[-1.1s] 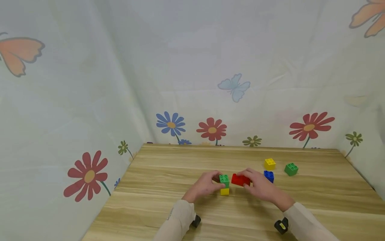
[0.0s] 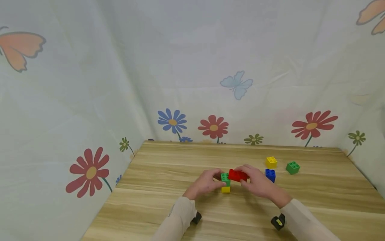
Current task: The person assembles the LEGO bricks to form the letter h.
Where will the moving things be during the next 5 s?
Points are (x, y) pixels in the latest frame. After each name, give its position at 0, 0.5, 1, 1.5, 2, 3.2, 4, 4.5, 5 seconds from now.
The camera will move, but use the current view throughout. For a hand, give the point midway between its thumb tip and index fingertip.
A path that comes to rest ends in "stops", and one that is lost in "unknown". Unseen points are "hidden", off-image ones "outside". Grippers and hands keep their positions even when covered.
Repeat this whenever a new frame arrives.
long red brick: (238, 176) (235, 176) (234, 175) (231, 175) stops
right hand: (232, 175) (230, 175) (228, 174) (224, 175) (222, 177) (223, 177) (253, 171) (256, 175) (258, 175)

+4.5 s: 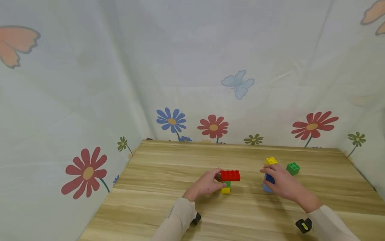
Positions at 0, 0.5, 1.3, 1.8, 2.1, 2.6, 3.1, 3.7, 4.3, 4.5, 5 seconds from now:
dark and light blue brick stack: (268, 182) (271, 182) (267, 182) (263, 182) (260, 182) (255, 183) (254, 182) (253, 183) (248, 187) stops
left hand: (222, 179) (223, 179) (223, 180) (224, 178) (226, 177) (229, 178) stops
right hand: (257, 175) (259, 175) (258, 173) (254, 176) (252, 175) (248, 176) (246, 176) (245, 176) (239, 183) (240, 182) (241, 180)

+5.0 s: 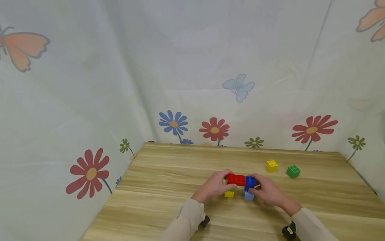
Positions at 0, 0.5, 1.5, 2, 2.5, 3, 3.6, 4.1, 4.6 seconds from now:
long red brick: (236, 179) (236, 179) (238, 179) (238, 180) (241, 180) (242, 181) stops
green and yellow brick stack: (230, 193) (230, 192) (233, 192) (234, 195) (239, 195) (238, 195) (239, 198) stops
left hand: (232, 180) (231, 179) (233, 179) (236, 180) (240, 180) (241, 181) (241, 183) stops

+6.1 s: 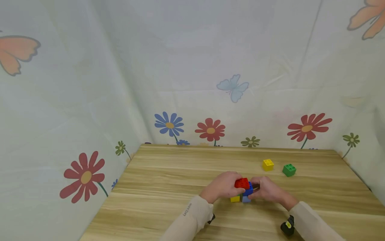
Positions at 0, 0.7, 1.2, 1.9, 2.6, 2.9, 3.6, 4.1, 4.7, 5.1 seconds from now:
left hand: (239, 185) (238, 185) (240, 183) (239, 183) (239, 183) (238, 183) (230, 186) stops
right hand: (241, 191) (241, 191) (241, 191) (241, 191) (240, 190) (241, 189) (267, 169) (279, 167) (278, 171) (280, 173)

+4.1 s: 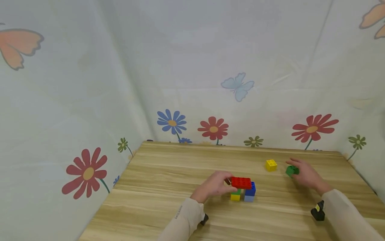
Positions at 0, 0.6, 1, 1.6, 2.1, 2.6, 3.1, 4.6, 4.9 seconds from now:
green square brick: (292, 171) (292, 174) (292, 176) (281, 175) (262, 172) (247, 172) (239, 175) stops
right hand: (282, 168) (282, 172) (283, 174) (271, 173) (256, 172) (240, 172) (232, 174) (229, 176) (230, 176)

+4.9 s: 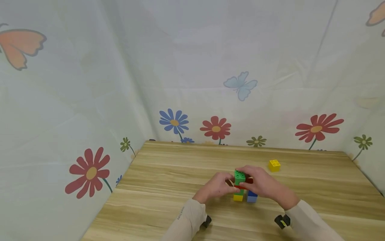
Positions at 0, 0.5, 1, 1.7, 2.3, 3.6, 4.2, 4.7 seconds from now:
yellow square brick: (274, 165) (274, 165) (274, 165) (274, 165) (274, 164) (271, 169) (264, 167) (259, 164)
right hand: (232, 177) (233, 175) (249, 172) (265, 164) (265, 161) (260, 167) (254, 165) (249, 162)

